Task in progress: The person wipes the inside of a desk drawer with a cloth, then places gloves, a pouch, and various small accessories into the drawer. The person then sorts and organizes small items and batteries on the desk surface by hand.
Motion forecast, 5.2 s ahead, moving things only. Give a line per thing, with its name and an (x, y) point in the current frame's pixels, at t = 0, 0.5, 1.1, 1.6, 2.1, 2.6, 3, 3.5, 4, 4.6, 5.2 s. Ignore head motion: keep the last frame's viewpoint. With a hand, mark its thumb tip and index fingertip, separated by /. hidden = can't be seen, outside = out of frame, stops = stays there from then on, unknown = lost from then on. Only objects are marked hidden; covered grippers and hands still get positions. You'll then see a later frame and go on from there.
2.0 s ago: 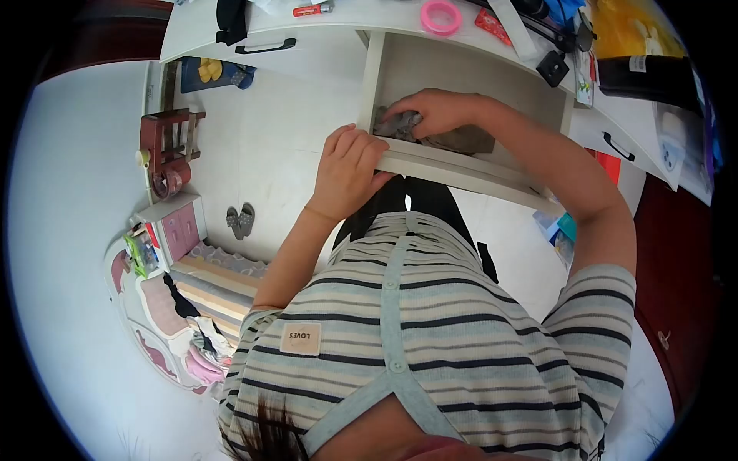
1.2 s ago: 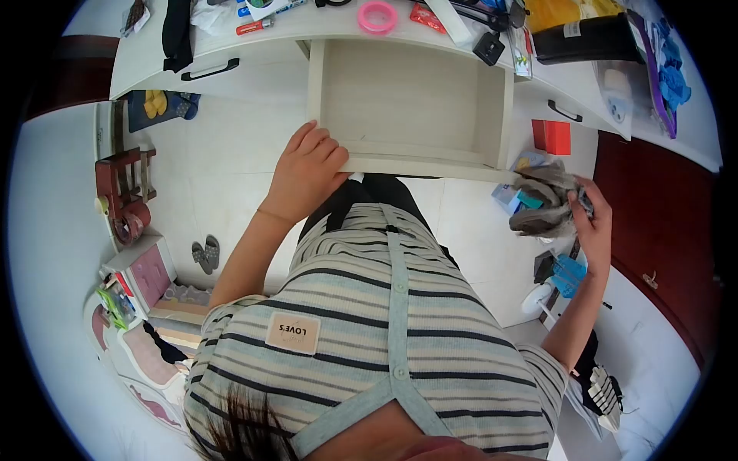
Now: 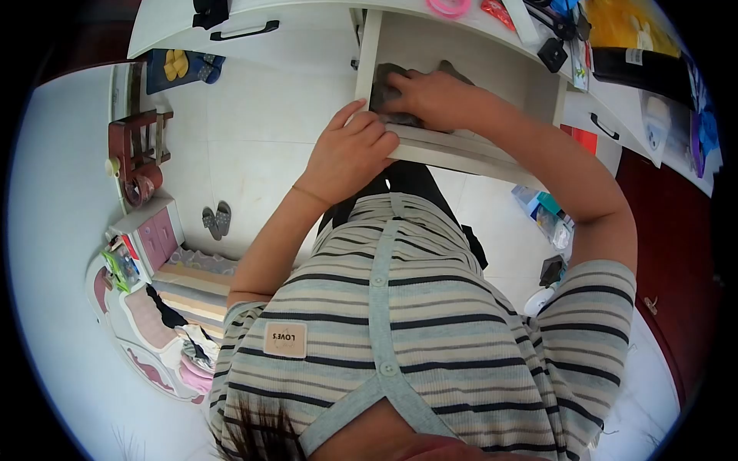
grey cleaning cloth: (406, 95) (512, 99) (603, 218) (573, 141) (542, 127) (536, 157) (615, 208) (556, 150) (552, 126) (569, 178) (510, 200)
left hand: (384, 156)/(384, 144) (387, 154)/(385, 141) (393, 159)/(387, 136) (422, 163)/(432, 142) (424, 162)/(431, 144) (425, 158)/(428, 146) (423, 164)/(427, 151) (423, 156)/(427, 143) stops
right hand: (419, 112)/(383, 108) (504, 137)/(501, 135) (613, 223)/(611, 192) (588, 164)/(591, 130) (509, 139)/(510, 131) (518, 128)/(522, 130) (634, 175)/(627, 168) (553, 160)/(555, 136) (557, 147)/(553, 124) (578, 176)/(579, 155) (530, 200)/(543, 178)

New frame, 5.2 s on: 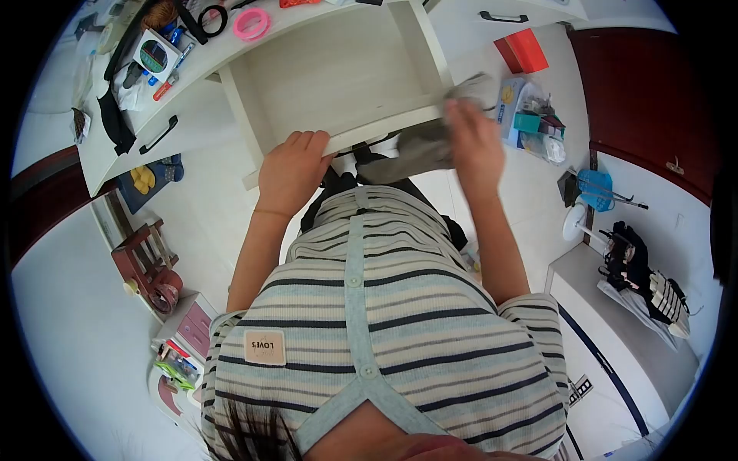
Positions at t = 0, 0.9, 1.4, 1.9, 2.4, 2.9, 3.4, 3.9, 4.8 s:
grey cleaning cloth: (434, 141) (396, 166) (361, 166) (566, 161) (373, 166) (383, 169) (252, 218) (192, 156) (237, 95)
left hand: (331, 151)/(323, 140) (323, 162)/(318, 140) (268, 175)/(260, 158) (270, 179)/(262, 160) (269, 173)/(263, 158) (271, 174)/(264, 161) (262, 183)/(253, 159) (192, 176)/(163, 143) (248, 107)/(228, 79)
right hand: (456, 128)/(451, 100) (436, 134)/(428, 107) (386, 138)/(375, 110) (573, 143)/(582, 133) (390, 132)/(385, 110) (404, 122)/(401, 106) (249, 213)/(230, 202) (221, 112)/(205, 84) (276, 160)/(269, 99)

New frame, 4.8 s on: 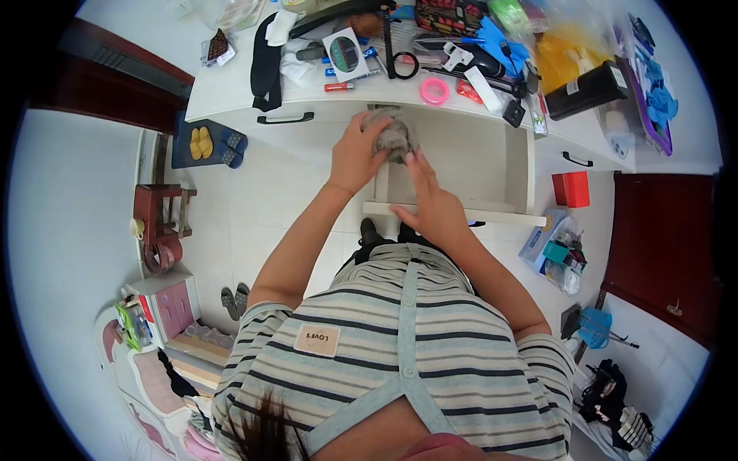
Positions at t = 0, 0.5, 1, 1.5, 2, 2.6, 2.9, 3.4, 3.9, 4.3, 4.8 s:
grey cleaning cloth: (392, 135) (388, 173) (385, 177) (380, 171) (202, 163) (226, 76) (224, 86) (218, 88) stops
left hand: (387, 148)/(388, 117) (370, 189)/(384, 163) (366, 196)/(380, 170) (361, 185)/(363, 158) (181, 175)/(165, 157) (218, 86)/(213, 69) (222, 86)/(207, 64) (218, 92)/(198, 71) (261, 142)/(230, 115) (413, 136)/(422, 108) (433, 102)/(441, 89)
right hand: (396, 201)/(415, 153) (393, 220)/(414, 207) (396, 218)/(413, 208) (393, 218)/(409, 207) (392, 218)/(411, 208) (395, 216)/(407, 197) (424, 279)/(419, 263) (494, 324)/(497, 375) (512, 318)/(512, 357) (496, 169)/(495, 151) (513, 126)/(517, 110)

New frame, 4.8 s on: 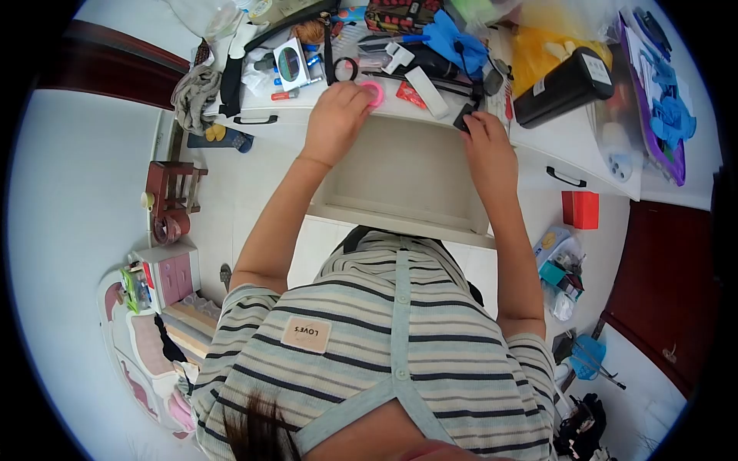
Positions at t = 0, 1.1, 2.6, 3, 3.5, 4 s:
pink tape roll: (370, 95) (397, 188) (398, 194) (405, 194) stops
black wallet pouch: (288, 21) (288, 21) (292, 124) (348, 152) (302, 160) (302, 160)
left hand: (365, 108)/(370, 94) (363, 191)/(365, 174) (276, 126)/(280, 114) (348, 177)/(356, 160) (338, 150)/(331, 126) (305, 68)/(277, 52)
right hand: (464, 133)/(469, 115) (392, 194)/(392, 180) (398, 201)/(399, 185) (396, 199)/(401, 184) (405, 197)/(417, 191) (404, 196)/(417, 190)

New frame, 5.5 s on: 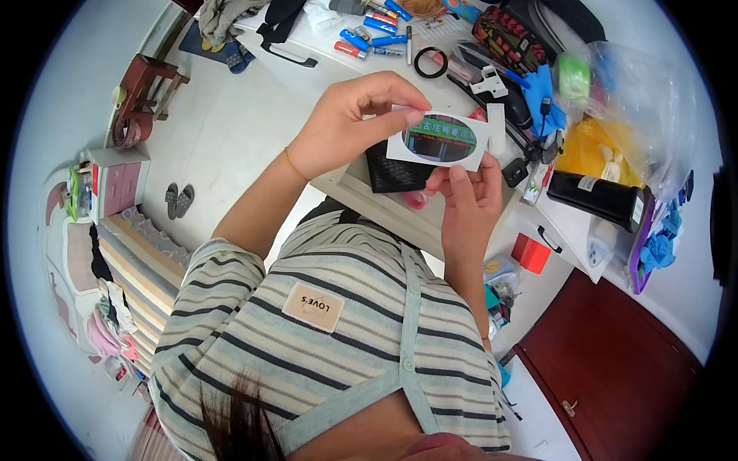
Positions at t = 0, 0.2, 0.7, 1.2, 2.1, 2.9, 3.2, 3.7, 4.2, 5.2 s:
pink tape roll: (415, 198) (415, 198) (415, 198) (415, 198) hidden (417, 200) (459, 211) stops
black wallet pouch: (398, 171) (398, 171) (398, 171) (398, 171) (412, 185) (424, 172) (414, 178) (410, 174) (409, 176) (402, 174)
white card with oval photo: (438, 139) (433, 140) (442, 141) (435, 142) (413, 168) (429, 156) (423, 170) (411, 176) (407, 181) (405, 181)
left hand: (412, 117)/(421, 107) (407, 123)/(416, 108) (412, 169)/(440, 109) (405, 167)/(431, 110) (398, 184)/(414, 149) (409, 186)/(436, 139) (395, 189)/(435, 156) (389, 188)/(420, 163) (407, 176)/(420, 161) (487, 93)/(511, 70)
right hand: (456, 160)/(461, 142) (453, 161)/(455, 142) (461, 163)/(468, 143) (450, 169)/(463, 140) (440, 187)/(456, 164) (421, 199)/(422, 184) (463, 213)/(462, 196) (432, 214)/(429, 197) (509, 123)/(512, 108) (553, 104)/(558, 90)

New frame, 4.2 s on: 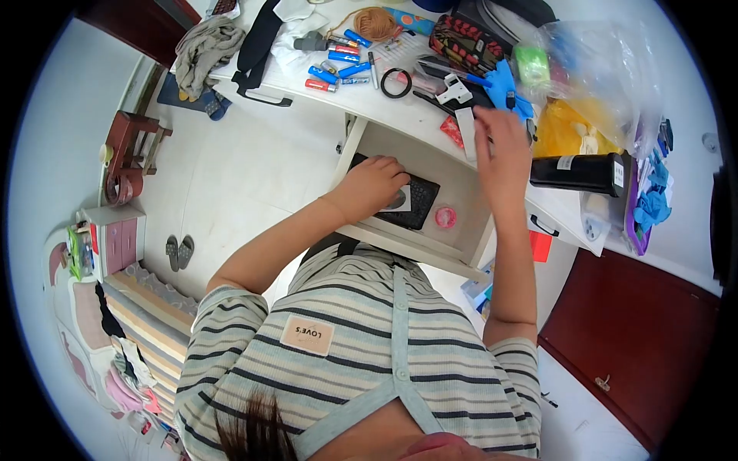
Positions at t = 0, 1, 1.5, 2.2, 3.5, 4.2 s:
blue rubber gloves: (506, 90) (509, 100) (539, 93) (504, 85) (398, 202) (424, 207)
flat white rectangular box: (467, 131) (467, 131) (467, 131) (467, 131) (434, 237) (433, 242)
left hand: (393, 194)/(403, 177) (451, 100)/(469, 74) (454, 89)/(472, 67) (503, 101)/(504, 63) (373, 206)/(390, 197) (405, 206)/(423, 193)
right hand: (477, 125)/(477, 110) (516, 96)/(518, 81) (571, 91)/(573, 79) (522, 90)/(531, 62) (448, 235)/(446, 229) (449, 242)/(447, 238)

